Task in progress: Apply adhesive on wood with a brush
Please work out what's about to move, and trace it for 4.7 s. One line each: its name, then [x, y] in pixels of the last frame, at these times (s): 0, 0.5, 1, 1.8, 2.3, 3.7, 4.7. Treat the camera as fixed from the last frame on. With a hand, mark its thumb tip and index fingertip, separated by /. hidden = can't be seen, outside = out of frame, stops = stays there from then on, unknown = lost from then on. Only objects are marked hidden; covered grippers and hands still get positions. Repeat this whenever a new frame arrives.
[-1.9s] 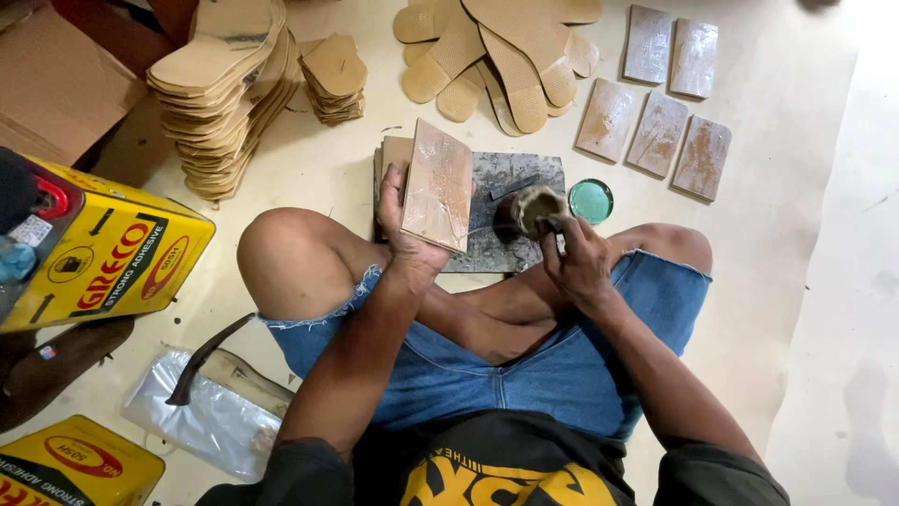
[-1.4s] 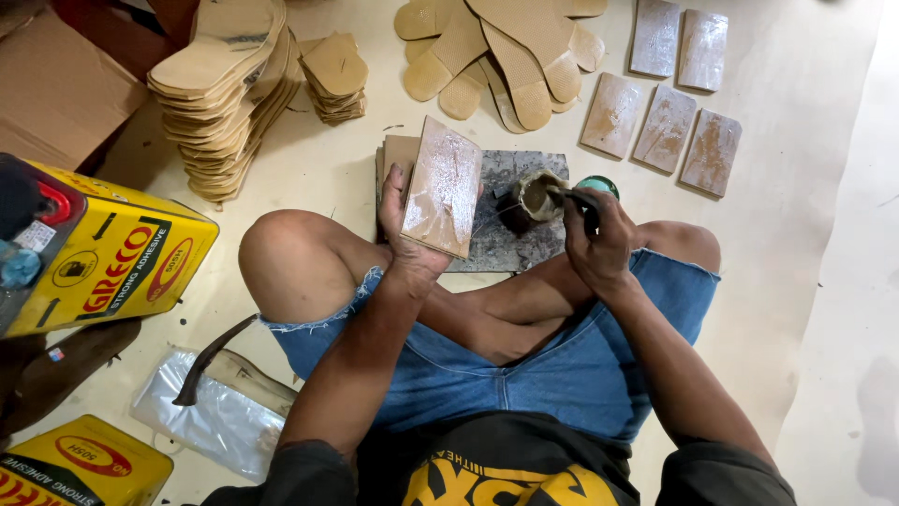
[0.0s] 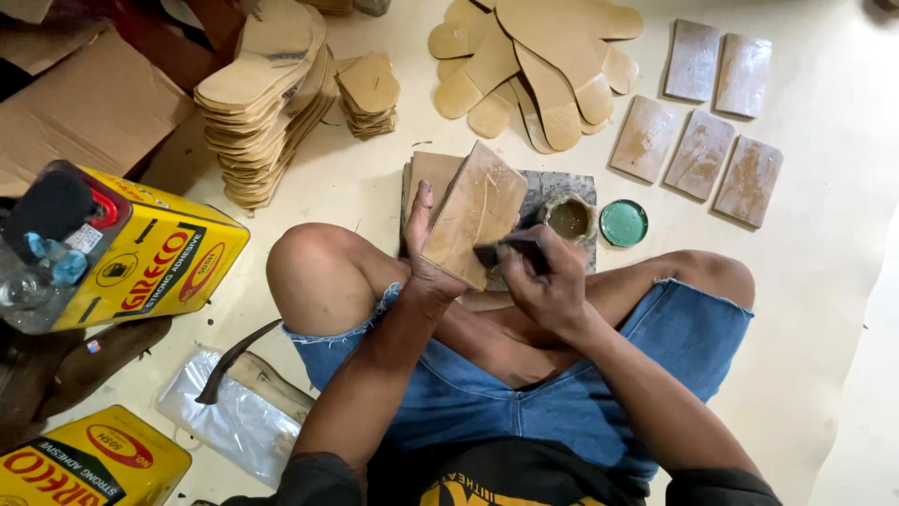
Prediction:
black glue brush: [508, 249] [506, 238] [600, 219] [574, 189] [551, 249] [456, 279] [471, 304]
left hand: [436, 184]/[484, 174] [432, 188]/[478, 166] [413, 188]/[450, 167] [431, 186]/[488, 179] [424, 178]/[472, 166] [441, 182]/[461, 183] [440, 183]/[481, 177]
right hand: [505, 245]/[507, 245] [502, 234]/[499, 224] [597, 215]/[600, 215] [582, 185]/[577, 180] [547, 246]/[542, 238] [441, 283]/[443, 276] [456, 298]/[456, 300]

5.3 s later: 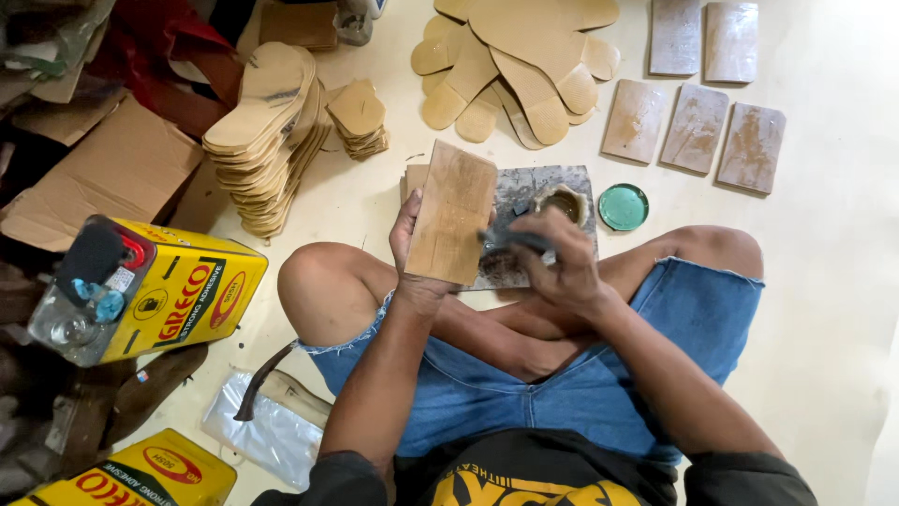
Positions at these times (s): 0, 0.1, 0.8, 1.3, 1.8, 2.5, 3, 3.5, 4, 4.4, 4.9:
black glue brush: [517, 239] [510, 245] [526, 209] [650, 168] [633, 173] [630, 173] [638, 160] [644, 165] [631, 177] [587, 192] [591, 169]
rectangular tan wood piece: [452, 212] [454, 213] [427, 206] [411, 194] [487, 160] outside stops
rectangular tan wood piece: [417, 180] [417, 180] [417, 180] [417, 180] [417, 180] [417, 180] [417, 180] [435, 206] [420, 175] [394, 260] [430, 211]
left hand: [425, 193]/[458, 178] [429, 194]/[459, 179] [396, 182]/[424, 161] [377, 187]/[406, 158] [465, 128]/[502, 126] outside [492, 121]/[480, 97] [466, 222]/[428, 183] [411, 162]/[411, 151] [335, 226]/[407, 203] [391, 178]/[454, 167]
right hand: [507, 241]/[510, 229] [497, 246]/[497, 231] [523, 212]/[515, 209] [653, 174]/[645, 172] [634, 171]/[636, 187] [634, 171]/[634, 180] [639, 158]/[633, 172] [641, 163]/[642, 163] [628, 175]/[627, 177] [583, 199]/[582, 184] [581, 168]/[586, 166]

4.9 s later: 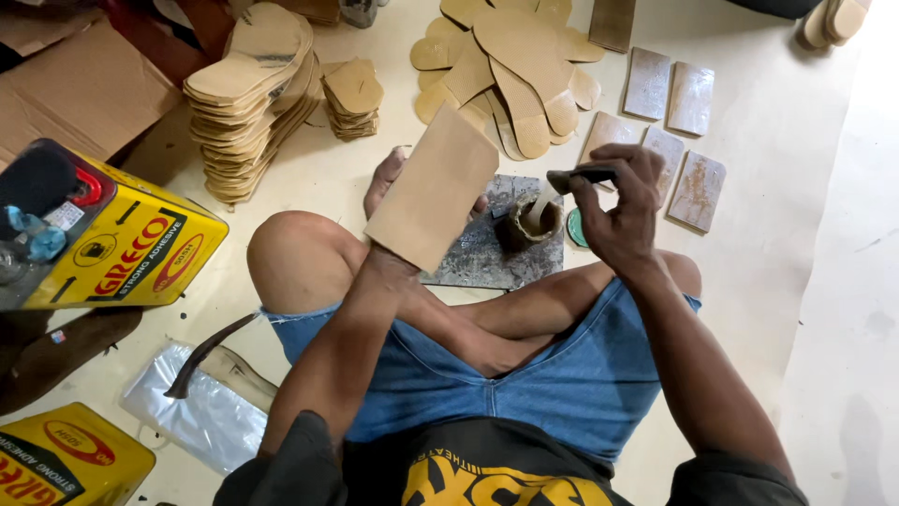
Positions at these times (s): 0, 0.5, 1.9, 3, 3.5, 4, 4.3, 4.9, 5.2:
black glue brush: [582, 177] [596, 203] [509, 169] [513, 163] [514, 172] [522, 164] [470, 242] [466, 218] [509, 168]
rectangular tan wood piece: [433, 188] [444, 218] [454, 234] [445, 213] [444, 210] [443, 210] [435, 204] [437, 206] [444, 207]
left hand: [399, 150]/[462, 151] [398, 175]/[450, 159] [418, 185]/[476, 193] [403, 179]/[455, 175] [397, 176]/[442, 168] [391, 176]/[428, 165] [389, 174]/[424, 159] [404, 180]/[436, 166] [421, 176]/[454, 169]
right hand: [573, 175]/[578, 173] [590, 205]/[594, 196] [507, 166]/[516, 163] [511, 158]/[518, 159] [511, 169]/[520, 166] [514, 164]/[522, 160] [470, 233]/[473, 222] [464, 213]/[471, 214] [511, 169]/[507, 175]

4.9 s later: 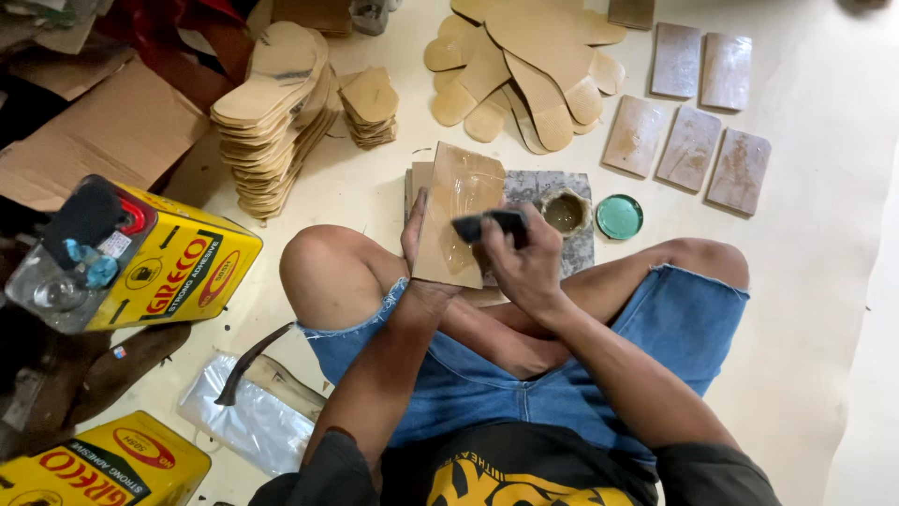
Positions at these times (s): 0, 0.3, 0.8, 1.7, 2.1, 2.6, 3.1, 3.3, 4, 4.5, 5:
black glue brush: [489, 225] [531, 170] [525, 175] [513, 208] [512, 226] [524, 219] [503, 249] [525, 240] [506, 245] [489, 245] [592, 207]
left hand: [425, 189]/[456, 173] [441, 186]/[474, 176] [451, 184]/[485, 182] [435, 196]/[475, 184] [423, 194]/[469, 183] [425, 192]/[473, 183] [417, 186]/[467, 175] [422, 185]/[472, 173] [408, 193]/[437, 173] stops
right hand: [487, 220]/[494, 221] [533, 171]/[530, 177] [523, 169]/[521, 163] [522, 204]/[514, 196] [508, 227]/[500, 214] [525, 216]/[519, 209] [498, 248]/[490, 237] [525, 240]/[519, 229] [507, 240]/[502, 233] [489, 240]/[486, 235] [587, 204]/[592, 206]

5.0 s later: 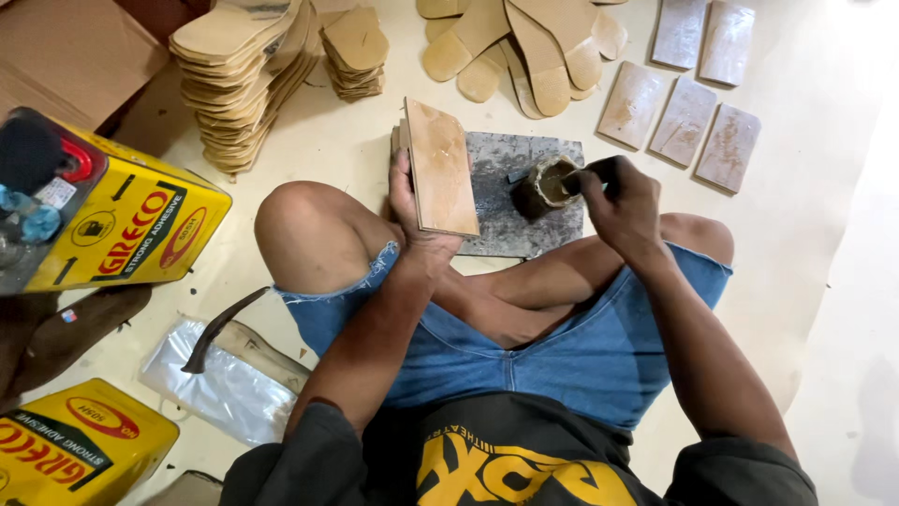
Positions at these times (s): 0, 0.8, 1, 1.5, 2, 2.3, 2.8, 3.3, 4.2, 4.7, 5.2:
black glue brush: [590, 174] [569, 189] [535, 157] [529, 159] [502, 190] [483, 239] [490, 264] [522, 197] [532, 150] [510, 194] [556, 139]
rectangular tan wood piece: [441, 167] [464, 180] [466, 184] [464, 182] [459, 180] [456, 175] [446, 176] [464, 180] [486, 215] [481, 204] [491, 207]
left hand: [400, 146]/[423, 134] [433, 147]/[468, 135] [444, 155]/[478, 149] [438, 153]/[469, 146] [427, 152]/[458, 143] [422, 147]/[454, 144] [411, 146]/[447, 131] [435, 148]/[473, 138] [490, 159]/[521, 176] [470, 150]/[503, 175] [486, 164]/[516, 179]
right hand: [585, 171]/[589, 173] [574, 190]/[563, 192] [538, 151]/[538, 145] [533, 161]/[526, 150] [505, 194]/[497, 184] [485, 235]/[476, 228] [477, 268]/[468, 263] [522, 193]/[523, 184] [532, 147]/[533, 134] [502, 192]/[501, 185] [552, 127]/[554, 120]

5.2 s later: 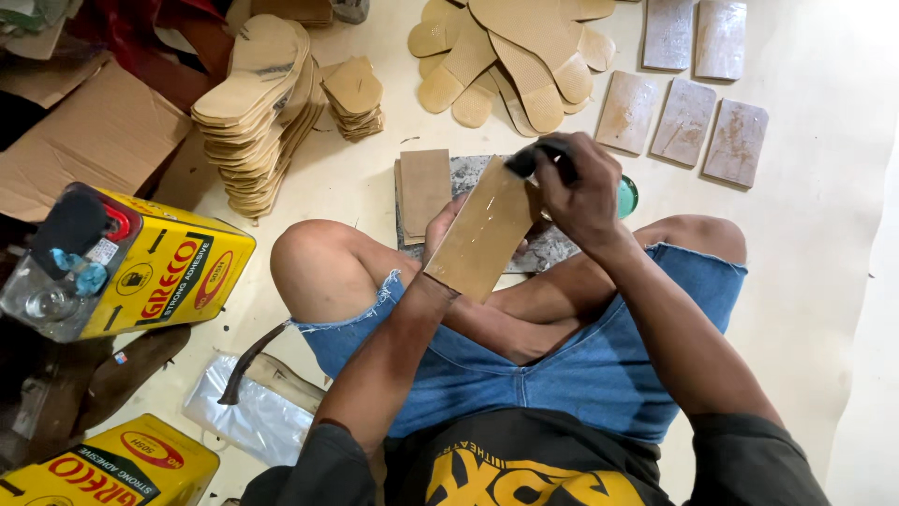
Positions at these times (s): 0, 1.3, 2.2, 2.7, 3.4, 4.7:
black glue brush: [539, 159] [491, 258] [454, 272] [550, 212] [543, 178] [701, 143]
rectangular tan wood piece: [485, 229] [451, 214] [449, 205] [434, 202] [462, 175] outside
left hand: [476, 189]/[506, 200] [419, 176]/[462, 169] [426, 172]/[459, 173] [391, 172]/[426, 151] [430, 150]/[459, 137] outside/[656, 6]
right hand: [534, 148]/[535, 142] [491, 269]/[478, 265] [451, 282]/[446, 278] [542, 226]/[536, 218] [535, 185]/[533, 169] [705, 146]/[693, 152]

